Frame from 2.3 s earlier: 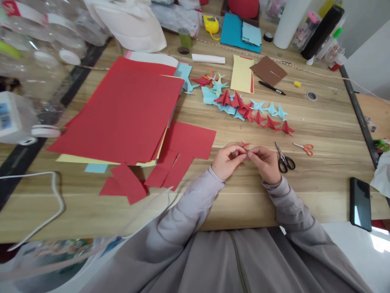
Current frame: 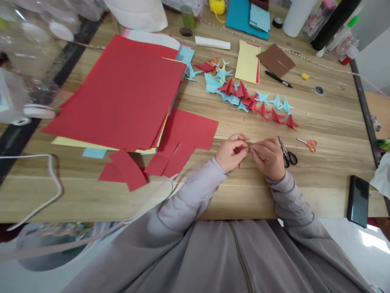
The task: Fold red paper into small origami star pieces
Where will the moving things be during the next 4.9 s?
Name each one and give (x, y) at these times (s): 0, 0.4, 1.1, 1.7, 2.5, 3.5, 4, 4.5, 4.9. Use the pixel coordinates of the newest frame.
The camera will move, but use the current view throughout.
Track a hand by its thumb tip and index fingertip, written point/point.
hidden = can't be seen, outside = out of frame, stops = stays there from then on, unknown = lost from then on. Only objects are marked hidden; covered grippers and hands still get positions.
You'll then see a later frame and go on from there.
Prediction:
left hand: (248, 148)/(248, 153) (248, 148)/(247, 155) (250, 148)/(247, 154) (251, 151)/(253, 153) (251, 153)/(253, 150) (249, 148)/(250, 151) (250, 148)/(251, 150) (251, 150)/(254, 149) (249, 151)/(255, 148)

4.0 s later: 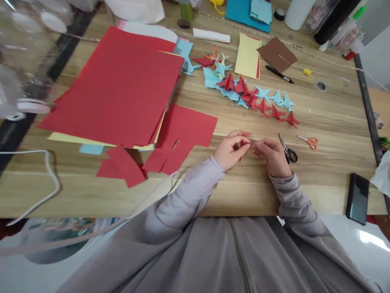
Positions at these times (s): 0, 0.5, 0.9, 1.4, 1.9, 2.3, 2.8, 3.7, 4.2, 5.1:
right hand: (256, 143)/(254, 148) (255, 142)/(252, 151) (254, 144)/(252, 150) (253, 145)/(253, 149) (250, 145)/(252, 151) (249, 147)/(250, 152) (250, 145)/(247, 148) stops

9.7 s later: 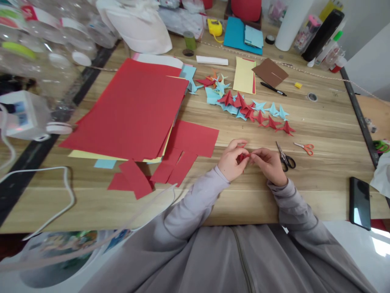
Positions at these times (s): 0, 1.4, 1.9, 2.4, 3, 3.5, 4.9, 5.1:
small red origami star piece: (244, 156) (246, 156) (245, 156) (245, 156) (245, 157) (244, 155) (253, 159) (254, 159)
left hand: (247, 157)/(248, 158) (248, 155)/(248, 155) (248, 156)/(248, 157) (249, 156)/(248, 155) (248, 157)/(248, 157) (247, 155)/(246, 154) (256, 160)/(252, 155) (256, 160)/(252, 156)
right hand: (251, 155)/(251, 158) (252, 152)/(251, 156) (249, 155)/(249, 157) (254, 151)/(252, 156) (251, 153)/(250, 157) (252, 152)/(253, 157) (259, 150)/(260, 144) (257, 150)/(256, 150)

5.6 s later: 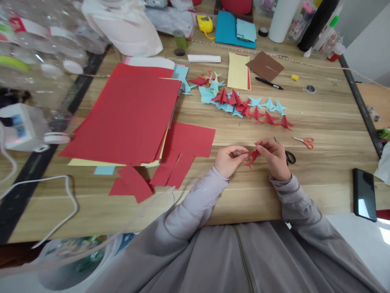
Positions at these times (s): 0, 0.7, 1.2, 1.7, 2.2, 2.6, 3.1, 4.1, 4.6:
small red origami star piece: (253, 155) (253, 155) (254, 154) (255, 152) (252, 158) (250, 153) (244, 150) (242, 154) (241, 155)
left hand: (251, 156)/(248, 152) (250, 155)/(248, 153) (252, 157)/(247, 143) (254, 156)/(261, 148) (254, 158)/(258, 157) (252, 154)/(255, 152) (251, 155)/(251, 148) (250, 152)/(245, 150) (251, 158)/(246, 155)
right hand: (257, 146)/(256, 146) (258, 146)/(257, 145) (258, 145)/(257, 145) (257, 145)/(257, 144) (253, 148)/(253, 151) (256, 146)/(256, 143) (250, 153)/(248, 153) stops

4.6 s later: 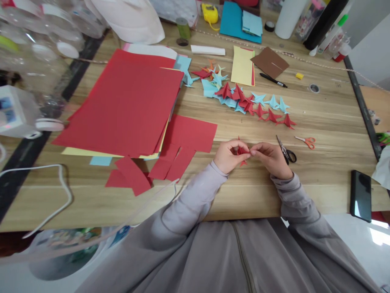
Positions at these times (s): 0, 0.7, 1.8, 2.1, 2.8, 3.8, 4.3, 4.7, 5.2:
small red origami star piece: (243, 152) (243, 152) (249, 142) (249, 144) (248, 149) (248, 144) (245, 140) stops
left hand: (253, 155)/(248, 152) (255, 157)/(251, 150) (251, 149)/(257, 139) (255, 154)/(256, 142) (245, 146)/(254, 147) (254, 149)/(254, 147) (250, 146)/(250, 144) stops
right hand: (251, 152)/(250, 153) (251, 151)/(251, 153) (256, 144)/(255, 145) (253, 148)/(252, 148) (255, 153)/(254, 154) (252, 152)/(252, 153) (251, 152)/(249, 151) stops

